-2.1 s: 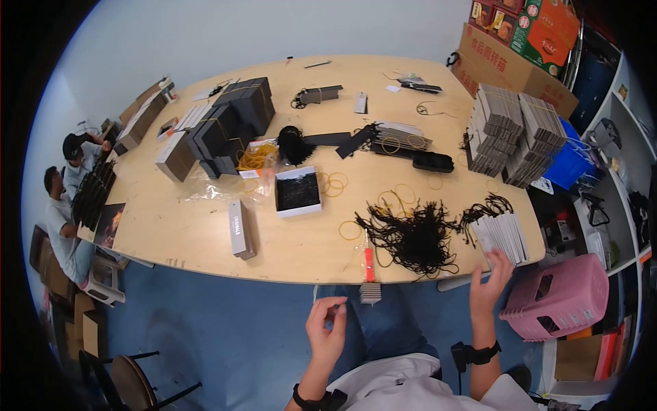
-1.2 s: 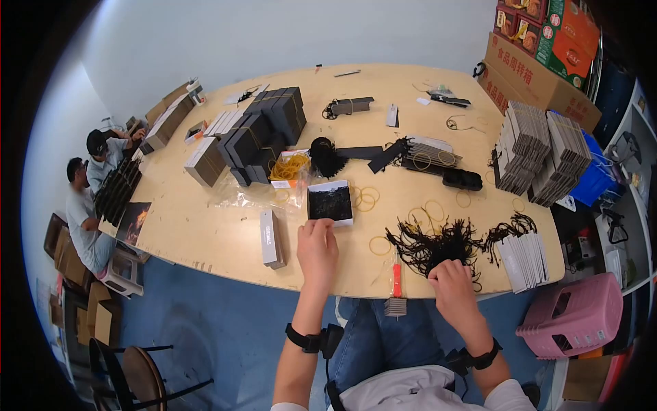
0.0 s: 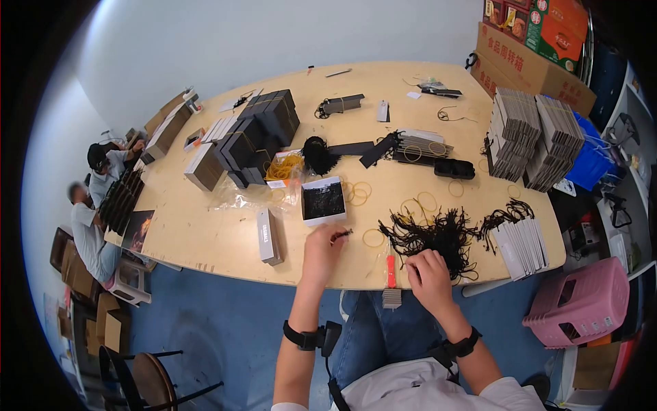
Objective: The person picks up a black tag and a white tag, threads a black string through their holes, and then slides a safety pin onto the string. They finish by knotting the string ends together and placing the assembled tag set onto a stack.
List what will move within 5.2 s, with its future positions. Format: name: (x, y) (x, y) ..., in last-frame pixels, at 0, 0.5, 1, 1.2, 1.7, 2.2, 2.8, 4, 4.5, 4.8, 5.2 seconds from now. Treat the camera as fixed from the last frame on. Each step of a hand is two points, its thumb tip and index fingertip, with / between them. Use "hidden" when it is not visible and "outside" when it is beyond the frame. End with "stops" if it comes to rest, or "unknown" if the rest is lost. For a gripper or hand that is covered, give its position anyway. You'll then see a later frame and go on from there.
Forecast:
bunch of black safety pins: (342, 234) (354, 252) stops
black string: hidden hidden hidden hidden (406, 256) (373, 281) (378, 285) (384, 290) (385, 277) (380, 293) (381, 318)
black safety pin: hidden hidden hidden hidden hidden (364, 281) (372, 284) (379, 290) (345, 277) (344, 289) hidden
left hand: (343, 236)/(342, 230) (351, 252)/(351, 244) (346, 253)/(347, 244) (345, 253)/(346, 244) (340, 250)/(342, 242) (365, 283)/(364, 280) (368, 287)/(369, 287) (383, 297)/(380, 289) (342, 275)/(341, 275) (339, 288)/(338, 285) (370, 320)/(374, 318)
right hand: (411, 266)/(412, 265) (411, 269)/(411, 265) (403, 260)/(407, 259) (410, 264)/(413, 264) (400, 255)/(403, 252) (382, 282)/(384, 273) (383, 286)/(386, 279) (394, 282)/(393, 281) (427, 281)/(425, 278) (442, 285)/(433, 288) (390, 315)/(392, 310)

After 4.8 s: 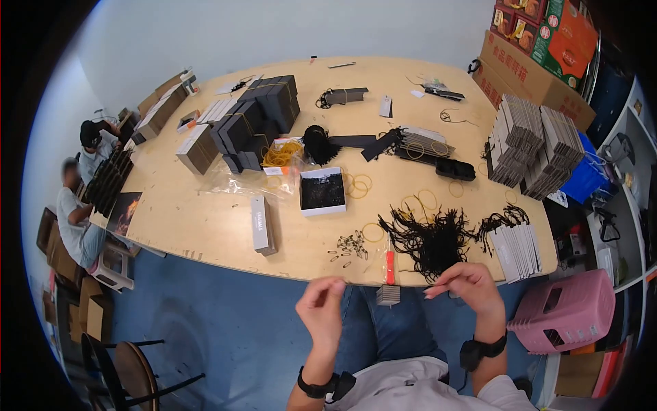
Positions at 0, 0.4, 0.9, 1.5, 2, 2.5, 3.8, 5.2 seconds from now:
black string: (385, 289) (384, 315) (378, 336) (393, 330) (390, 332) (396, 338) hidden (390, 338)
left hand: (340, 282)/(339, 280) (373, 317)/(377, 315) (387, 352)/(387, 353) (384, 342)/(385, 338) (385, 332)/(386, 328) (393, 341)/(394, 339) (386, 333)/(386, 327) (386, 343)/(390, 340)
right hand: (448, 283)/(440, 286) (394, 312)/(397, 307) (402, 327)/(399, 326) (398, 322)/(397, 318) (391, 336)/(394, 329) (395, 345)/(398, 335) (407, 326)/(411, 321) (399, 331)/(394, 328)

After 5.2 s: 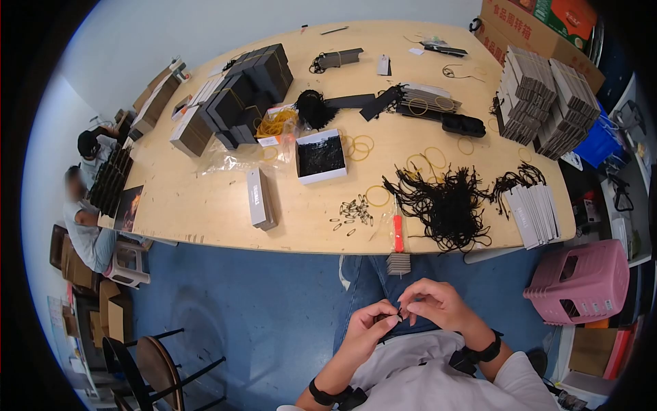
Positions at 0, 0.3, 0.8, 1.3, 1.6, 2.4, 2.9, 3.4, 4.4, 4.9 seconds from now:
black string: (399, 313) (400, 313) (400, 311) (395, 313) (394, 314) (387, 308) (386, 306) (383, 309) (395, 302) (399, 314)
left hand: (396, 319)/(399, 315) (396, 321)/(398, 316) (398, 320)/(401, 315) (395, 322)/(398, 317) (391, 322)/(396, 317) (389, 310)/(389, 307) (389, 307)/(387, 303) (388, 311)/(392, 308) (392, 304)/(393, 304) (397, 317)/(400, 313)
right hand: (409, 306)/(403, 302) (406, 315)/(404, 307) (405, 307)/(406, 304) (404, 315)/(401, 307) (403, 315)/(405, 309) (401, 309)/(399, 304) (401, 307)/(400, 302) (401, 311)/(399, 307) (407, 309)/(403, 301) (411, 312)/(413, 313)

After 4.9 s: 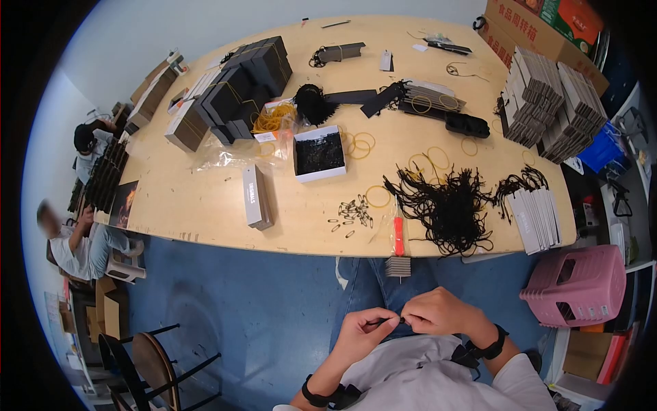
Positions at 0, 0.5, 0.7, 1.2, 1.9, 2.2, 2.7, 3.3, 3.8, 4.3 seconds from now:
black string: (398, 320) (396, 317) (397, 316) (407, 335) (427, 279) (429, 278) (427, 275) (422, 280) (420, 286) (416, 298)
white and black tag pair: hidden hidden hidden hidden (400, 276) (400, 276) (400, 276) (401, 283) (397, 291) (392, 301)
left hand: (396, 322)/(399, 318) (393, 321)/(398, 317) (394, 320)/(399, 319) (395, 335)/(402, 330) (392, 287)/(391, 267) (395, 287)/(390, 265) (393, 285)/(392, 267) (389, 284)/(398, 278) (395, 293)/(396, 289) (395, 298)/(393, 296)
right hand: (410, 318)/(412, 318) (402, 328)/(400, 315) (402, 324)/(405, 313) (420, 335)/(421, 330) (455, 278)/(455, 276) (457, 274)/(456, 272) (452, 274)/(453, 273) (438, 283)/(437, 283) (437, 276)/(433, 274) (431, 294)/(428, 291)

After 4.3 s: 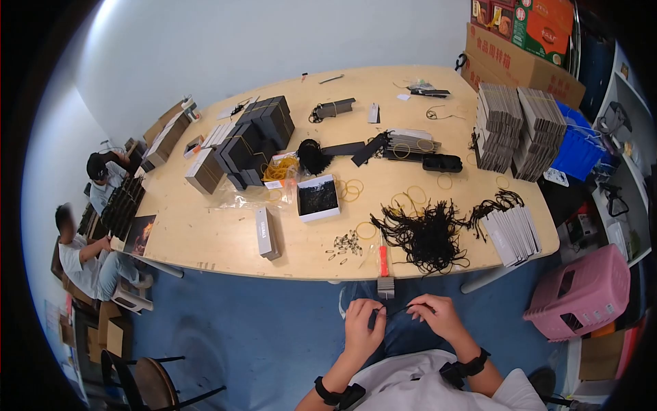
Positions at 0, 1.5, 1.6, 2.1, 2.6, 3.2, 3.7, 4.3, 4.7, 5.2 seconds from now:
black string: (400, 310) hidden (399, 331) (381, 298) (486, 215) (480, 210) hidden hidden hidden hidden
white and black tag pair: (378, 310) (409, 336) (411, 336) (426, 308) (499, 236) (492, 228) (492, 239) stops
black string: hidden hidden hidden hidden hidden hidden (404, 241) (374, 277) (369, 279) (372, 291)
left hand: (382, 309)/(380, 308) (406, 340)/(407, 337) (390, 329)/(390, 329) (350, 295)/(357, 290) (444, 314)/(441, 273) (337, 264)/(336, 257) (347, 277)/(345, 276) (359, 280)/(355, 278) (361, 283)/(357, 281) (363, 290)/(363, 292)
right hand: (414, 307)/(412, 304) (395, 350)/(390, 323) (397, 348)/(392, 321) (428, 323)/(428, 303) (505, 251)/(511, 239) (494, 235)/(499, 227) (401, 241)/(405, 236) (380, 283)/(378, 273) (374, 285)/(373, 279) (376, 289)/(377, 287)

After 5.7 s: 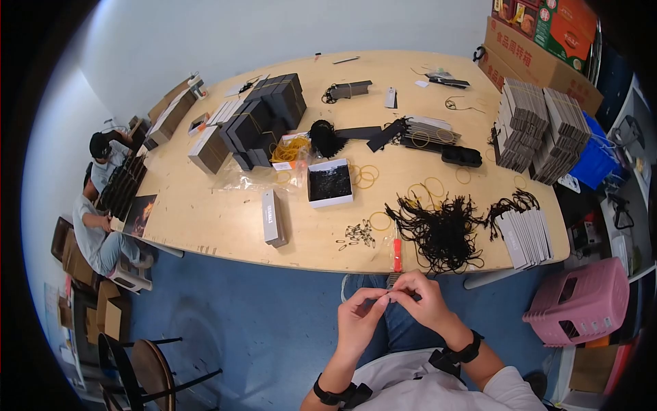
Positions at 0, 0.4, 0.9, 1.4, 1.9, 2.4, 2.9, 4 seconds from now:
black string: (389, 293) (410, 281) (397, 306) (397, 317) (402, 328) stops
black safety pin: (387, 294) (353, 284) hidden hidden hidden hidden hidden hidden
left hand: (385, 296)/(387, 292) (353, 283)/(352, 283) (391, 324)/(392, 322) (382, 311)/(384, 310) (397, 337)/(400, 336) (398, 330)/(400, 328) (399, 325)/(400, 320) (399, 331)/(401, 325)
right hand: (392, 294)/(397, 287) (465, 281)/(462, 279) (409, 296)/(412, 291) (411, 332)/(413, 328) (404, 322)/(398, 316) (408, 318)/(408, 316) (404, 321)/(407, 316) (403, 324)/(406, 319)

